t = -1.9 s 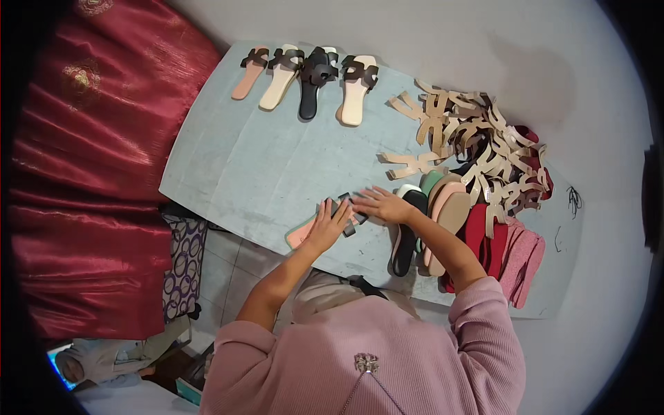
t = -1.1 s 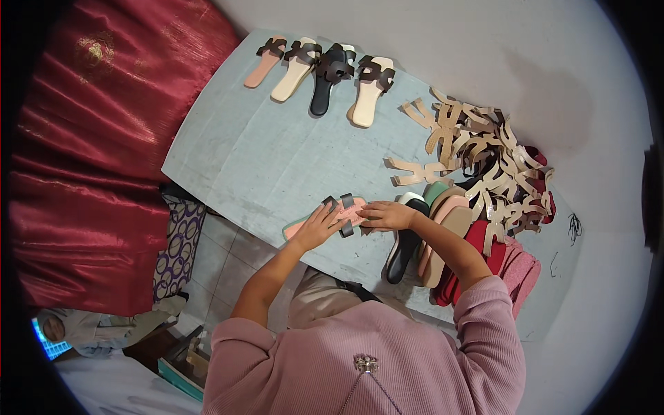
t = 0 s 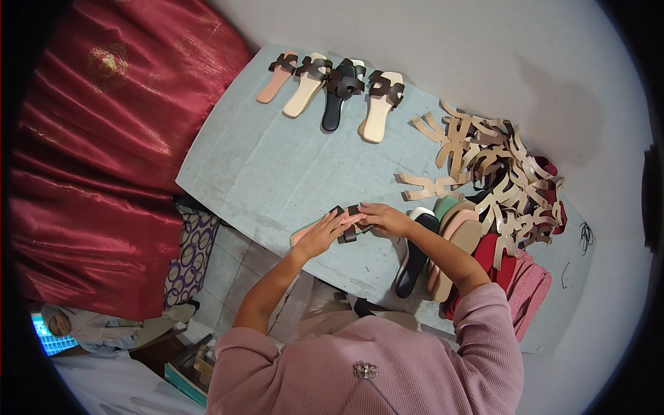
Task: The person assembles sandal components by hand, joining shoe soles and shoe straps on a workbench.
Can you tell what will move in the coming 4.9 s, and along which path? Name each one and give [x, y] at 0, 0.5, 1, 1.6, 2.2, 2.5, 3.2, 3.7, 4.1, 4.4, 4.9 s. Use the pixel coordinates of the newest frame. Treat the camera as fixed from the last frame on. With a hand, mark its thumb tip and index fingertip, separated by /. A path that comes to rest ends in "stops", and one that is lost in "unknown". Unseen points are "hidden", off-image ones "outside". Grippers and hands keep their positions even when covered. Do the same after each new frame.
green sandal with dark brown strap: [330, 227] [313, 200] [301, 115] [284, 88] [290, 89] [292, 87] [276, 78] stops
left hand: [334, 234]/[350, 222] [310, 194]/[318, 187] [299, 110]/[298, 104] [282, 82]/[282, 79] [284, 80]/[283, 80] [285, 77]/[281, 78] [288, 95]/[271, 86] [381, 184]/[375, 160] [416, 235]/[416, 212] [413, 226]/[411, 204] [415, 223]/[412, 209]
right hand: [374, 231]/[362, 222] [347, 191]/[338, 177] [319, 86]/[311, 83] [292, 60]/[287, 59] [297, 62]/[293, 60] [299, 63]/[298, 58] [324, 105]/[327, 93] [408, 215]/[416, 206] [433, 261]/[443, 255] [427, 268]/[438, 261] [422, 266]/[429, 258]

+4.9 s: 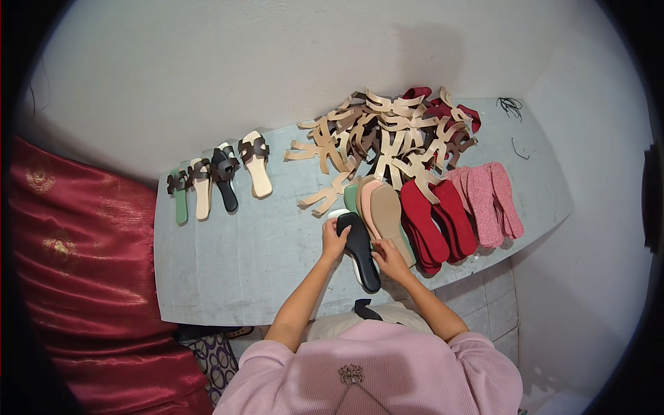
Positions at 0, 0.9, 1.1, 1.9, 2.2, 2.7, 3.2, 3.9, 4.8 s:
black sole with tan underside: [359, 250] [351, 209] [349, 206] [346, 209] [352, 209] [345, 213] [344, 222] [341, 231] [321, 253]
dark brown H-shaped strap: hidden hidden hidden [373, 147] [375, 137] [387, 101] [340, 186] [333, 205] [304, 231]
left hand: [347, 227]/[336, 219] [350, 203]/[347, 197] [347, 200]/[345, 196] [345, 200]/[344, 197] [350, 202]/[350, 198] [338, 203]/[343, 200] [331, 212]/[338, 206] [330, 218]/[336, 218] [305, 242]/[308, 238]
right hand: [375, 254]/[375, 243] [365, 214]/[366, 205] [367, 193]/[367, 191] [377, 164]/[376, 160] [382, 130]/[384, 127] [397, 103]/[399, 104] [374, 198]/[369, 198] [364, 218]/[364, 217] [340, 234]/[340, 238]

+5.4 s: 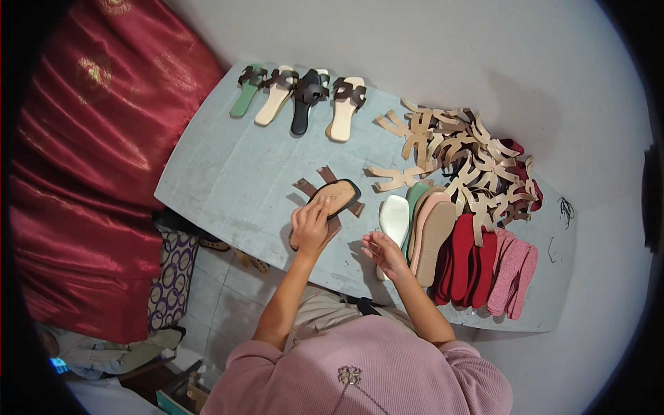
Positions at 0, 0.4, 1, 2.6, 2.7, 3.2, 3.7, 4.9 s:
black sole with tan underside: [325, 209] [323, 236] stops
dark brown H-shaped strap: [329, 197] [338, 226] [338, 233] [336, 231] [337, 231] [336, 232] [334, 231] [333, 225]
left hand: [327, 220]/[326, 201] [338, 248]/[342, 230] [333, 254]/[342, 232] [336, 259]/[347, 235] [337, 258]/[347, 234] [336, 257]/[347, 234] [341, 272]/[332, 230] [345, 245]/[306, 218]
right hand: [376, 235]/[372, 236] [380, 247]/[379, 244] [375, 245]/[369, 245] [360, 238]/[358, 233] [361, 243]/[356, 233] [363, 253]/[354, 234] stops

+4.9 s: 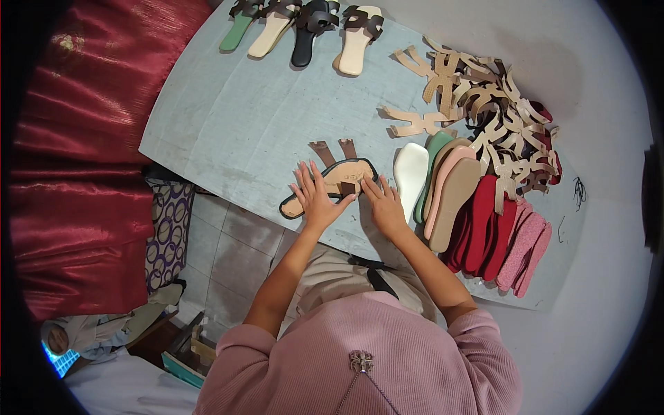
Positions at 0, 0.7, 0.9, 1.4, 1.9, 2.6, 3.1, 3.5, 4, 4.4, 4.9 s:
right hand: [376, 204]/[365, 182] [375, 208]/[364, 183] [366, 202]/[364, 183] [359, 194]/[363, 186] [357, 194]/[364, 185] [356, 198]/[361, 187] [361, 203]/[364, 185] [367, 206]/[364, 185] [372, 209]/[365, 186] [378, 196]/[367, 183] [372, 196]/[367, 184]

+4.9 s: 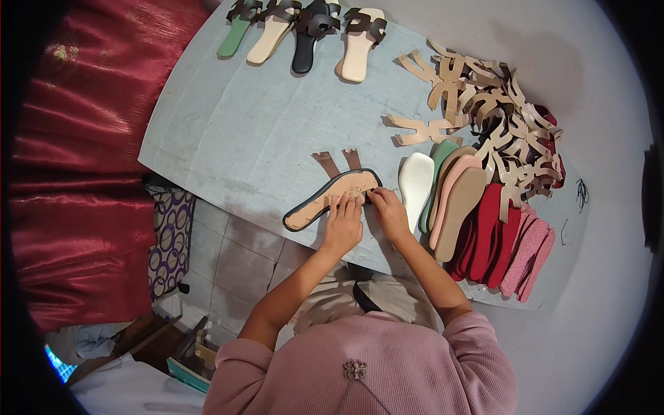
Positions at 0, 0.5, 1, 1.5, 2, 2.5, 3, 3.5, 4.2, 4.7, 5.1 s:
left hand: [358, 222]/[358, 201] [347, 215]/[357, 203] [348, 208]/[339, 182] [332, 178]/[295, 148] [332, 179]/[338, 174] [331, 195]/[345, 183] [328, 202]/[342, 186] [338, 219]/[352, 195] [354, 209]/[349, 193] stops
right hand: [377, 206]/[371, 194] [363, 209]/[370, 194] [358, 208]/[369, 198] [358, 207]/[369, 190] [358, 208]/[367, 190] [356, 208]/[369, 188] [357, 208]/[367, 189] [360, 207]/[368, 190] [378, 189]/[367, 158] [365, 182]/[346, 147] [370, 187]/[355, 171]

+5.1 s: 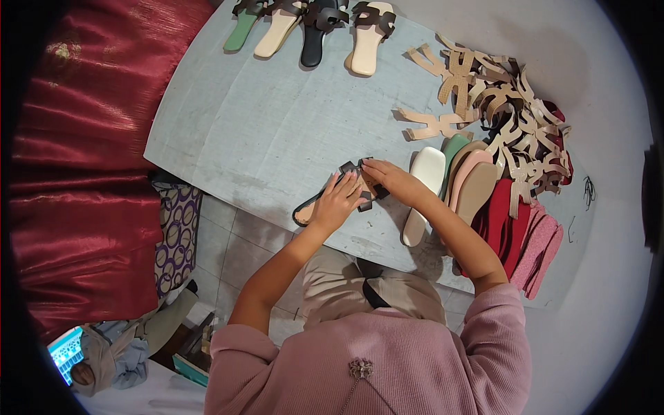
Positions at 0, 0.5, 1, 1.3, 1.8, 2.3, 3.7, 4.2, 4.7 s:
black sole with tan underside: [339, 193] [340, 193] [340, 195] [339, 195] [339, 195] [338, 189] [375, 55] [374, 50] [369, 52]
dark brown H-shaped strap: [363, 184] [363, 184] [363, 185] [363, 185] [362, 185] [362, 181] [380, 31] [375, 28] [370, 29]
right hand: [380, 182]/[365, 165] [384, 186]/[369, 173] [388, 191]/[370, 176] [384, 196]/[372, 177] [386, 195]/[373, 180] [394, 190]/[374, 181] [384, 18]/[377, 13] [378, 19]/[369, 12] [374, 19]/[376, 13]

